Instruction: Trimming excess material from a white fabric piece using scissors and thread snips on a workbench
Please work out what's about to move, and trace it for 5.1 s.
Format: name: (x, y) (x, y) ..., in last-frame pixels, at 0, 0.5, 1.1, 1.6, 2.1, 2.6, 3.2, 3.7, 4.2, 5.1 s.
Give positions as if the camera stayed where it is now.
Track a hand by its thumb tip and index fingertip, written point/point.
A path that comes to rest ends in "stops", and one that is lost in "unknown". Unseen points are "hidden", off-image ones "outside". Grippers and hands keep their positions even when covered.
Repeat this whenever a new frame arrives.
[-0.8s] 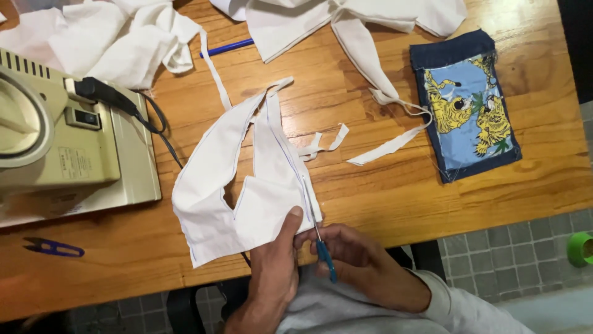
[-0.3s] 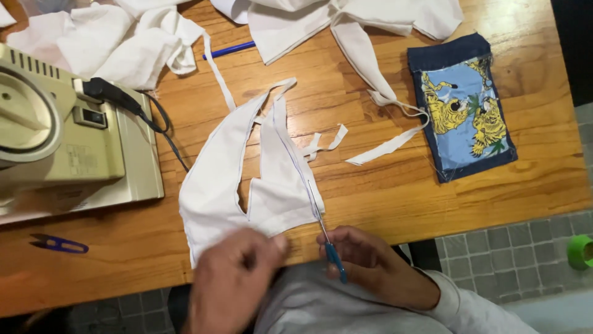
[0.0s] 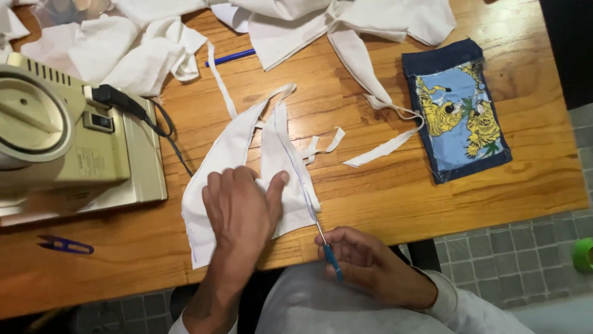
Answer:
white fabric piece with blue marked lines: (252, 181) (253, 181) (253, 178) (254, 183) (253, 182) (256, 182) (260, 179) (261, 179) (263, 182) (264, 186)
teal-handled scissors: (324, 241) (323, 239) (319, 238) (319, 237) (317, 238) (319, 236) (320, 230) (322, 229) (321, 228) (322, 242)
left hand: (281, 177)/(253, 182) (284, 184)/(268, 177) (297, 196)/(277, 161) (298, 200)/(272, 168) (302, 205)/(275, 171) (304, 205)/(290, 177) (305, 200)/(290, 161) (306, 202)/(289, 160) (309, 208)/(292, 164) (308, 201)/(300, 154)
right hand: (328, 270)/(316, 245) (331, 271)/(318, 245) (326, 267)/(313, 239) (327, 266)/(312, 240) (325, 268)/(311, 241) (326, 266)/(312, 238) (327, 260)/(313, 230) (327, 257)/(313, 228) (325, 257)/(314, 228) (329, 272)/(316, 243)

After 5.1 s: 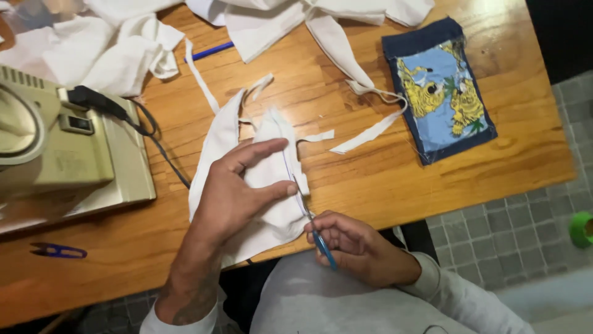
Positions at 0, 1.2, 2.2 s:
left hand: (297, 189)/(286, 143) (299, 201)/(289, 136) (298, 183)/(284, 137)

